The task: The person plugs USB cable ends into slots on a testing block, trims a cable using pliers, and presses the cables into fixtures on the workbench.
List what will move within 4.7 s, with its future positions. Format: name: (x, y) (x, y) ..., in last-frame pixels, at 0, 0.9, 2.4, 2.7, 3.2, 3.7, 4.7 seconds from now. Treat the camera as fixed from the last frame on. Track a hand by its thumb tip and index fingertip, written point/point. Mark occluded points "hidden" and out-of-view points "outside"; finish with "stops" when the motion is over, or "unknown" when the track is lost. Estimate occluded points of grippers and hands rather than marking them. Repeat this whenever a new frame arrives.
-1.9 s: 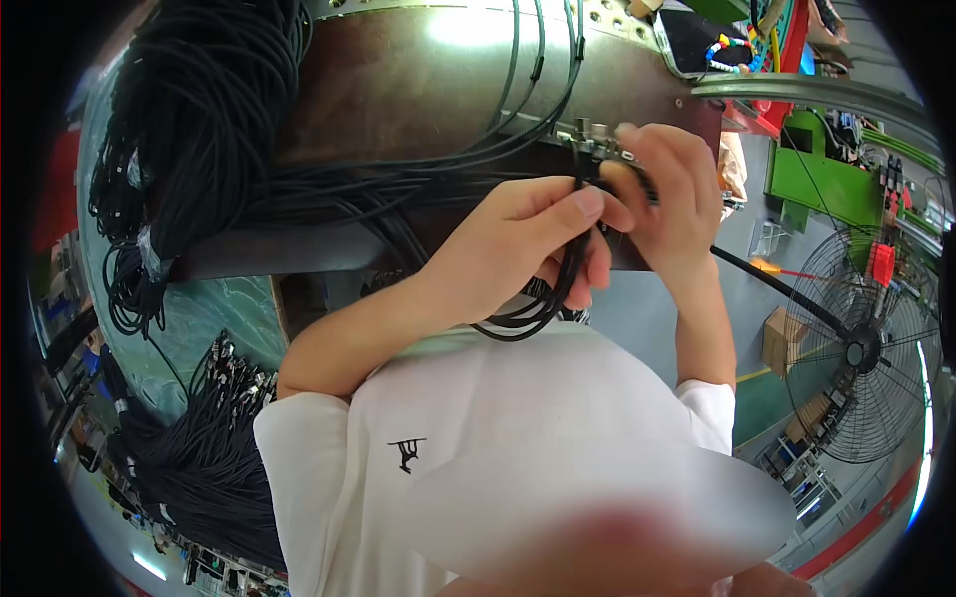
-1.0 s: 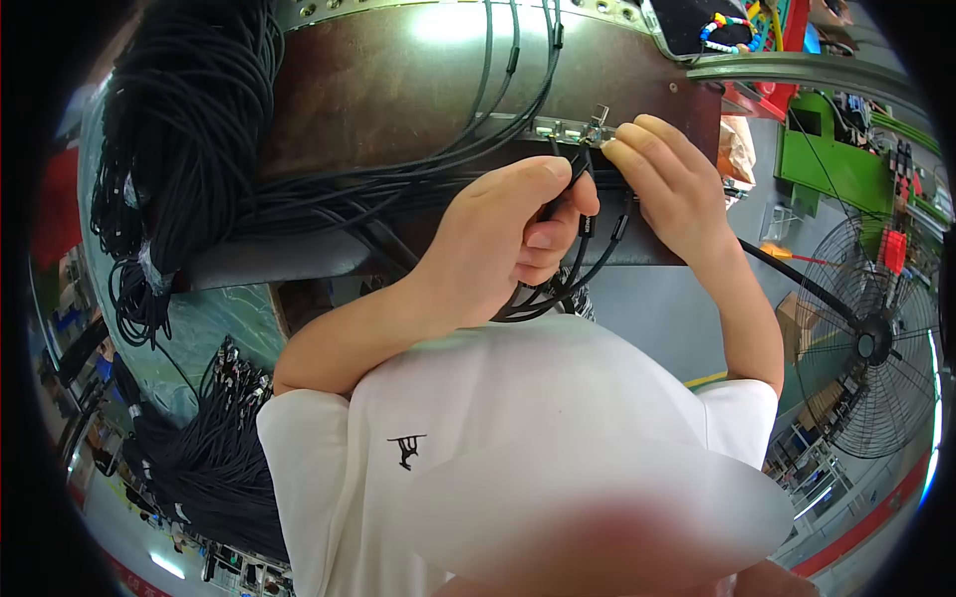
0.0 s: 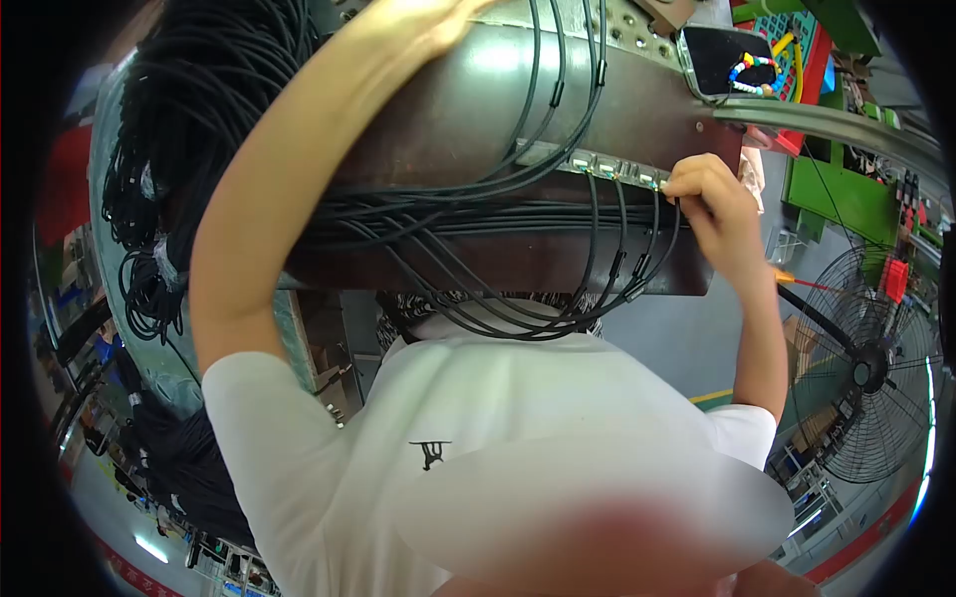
slotted metal fixture bar: (600, 166) (596, 178) outside outside outside outside hidden
bunch of black USB cables: (605, 284) (605, 284) (530, 82) (542, 70) stops
bunch of black USB cables: (560, 93) (551, 39) hidden hidden hidden hidden hidden
left hand: outside (571, 27)/(587, 65) outside outside outside (390, 330)/(402, 301) (347, 261)/(340, 245)
right hand: (688, 195)/(678, 179) outside outside outside outside (776, 256)/(787, 239) (638, 270)/(643, 259)

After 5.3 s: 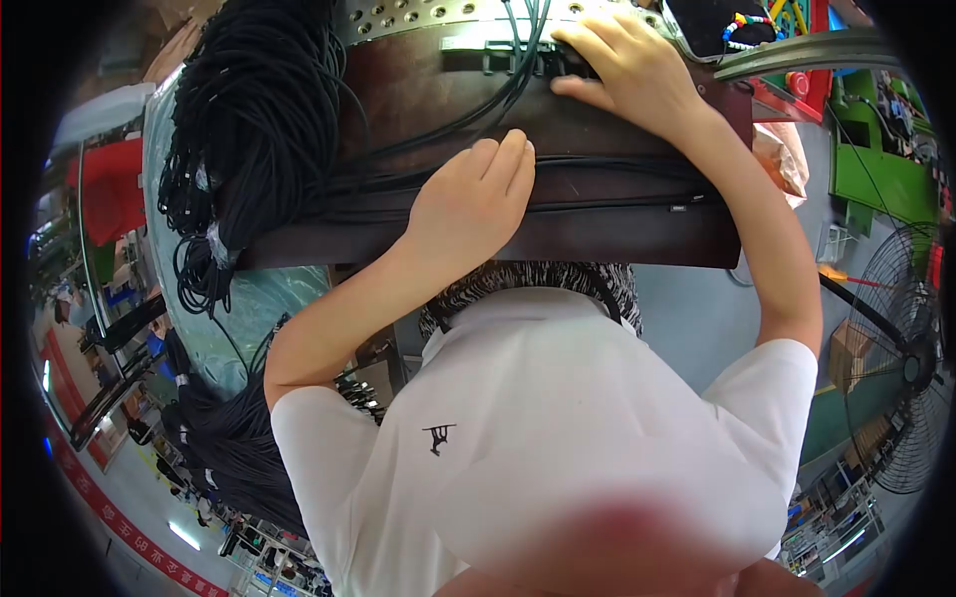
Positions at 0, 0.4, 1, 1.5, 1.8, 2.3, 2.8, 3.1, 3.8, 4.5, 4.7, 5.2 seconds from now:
slotted metal fixture bar: (520, 46) (625, 98) (625, 98) (625, 98) (628, 97) (594, 129) (589, 128) (597, 129) (592, 130) (592, 129) (593, 130) (598, 134)
bunch of black USB cables: (523, 60) (523, 60) (523, 60) (523, 60) (523, 60) (523, 60) (523, 60) (523, 60) (523, 60) (523, 60) (523, 60) (564, 19)
bunch of black USB cables: (583, 163) (605, 137) (725, 232) (583, 196) (564, 185) (572, 223) (556, 231) (558, 246) (580, 259) (606, 281) (598, 240) (598, 240)
black plastic molding runner: (532, 61) (665, 68) hidden hidden hidden hidden hidden hidden hidden hidden hidden hidden
left hand: (508, 180)/(527, 144) (519, 145)/(519, 125) (717, 253)/(710, 264) (575, 220)/(596, 213) (550, 192)/(584, 194) (556, 217)/(582, 236) (541, 204)/(581, 234) (542, 218)/(570, 231) (562, 209)/(587, 251) (642, 239)/(647, 298) (578, 210)/(592, 223) outside
right hand: (568, 76)/(566, 30) (709, 86)/(722, 95) (835, 210)/(791, 159) (631, 112)/(584, 123) (635, 124)/(612, 111) (590, 110)/(587, 91) (581, 145)/(565, 123) (601, 138)/(593, 126) (647, 136)/(644, 132) (671, 136)/(674, 124) (672, 150)/(668, 139) outside

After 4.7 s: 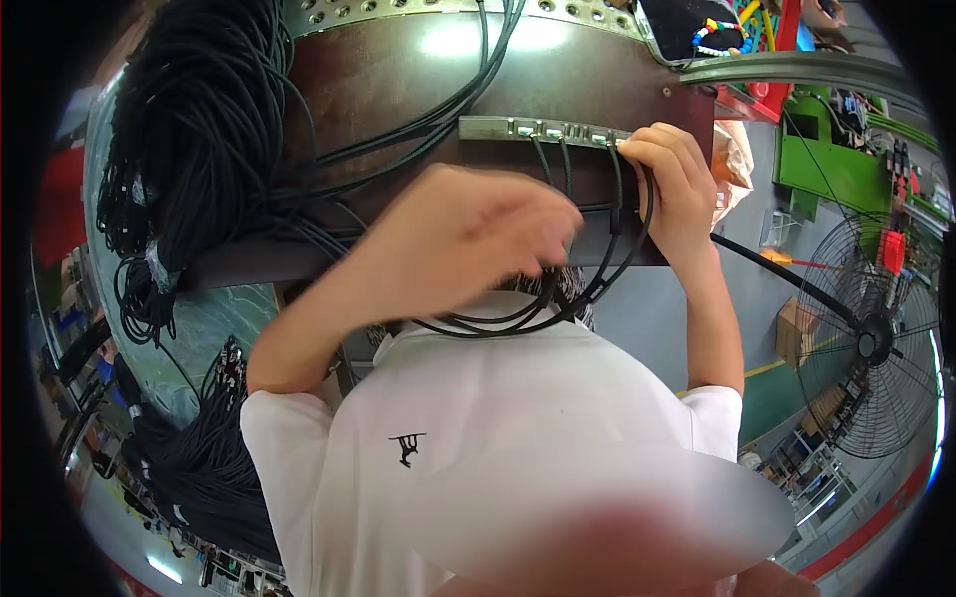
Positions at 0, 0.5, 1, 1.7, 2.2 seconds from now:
slotted metal fixture bar: hidden hidden hidden outside (509, 27)
bunch of black USB cables: (494, 45) (532, 15) (492, 48) (454, 92) hidden
left hand: (558, 224)/(565, 233) outside outside (462, 9)/(483, 54) (113, 101)/(108, 129)
right hand: (640, 155)/(639, 144) outside outside outside (610, 79)/(592, 39)

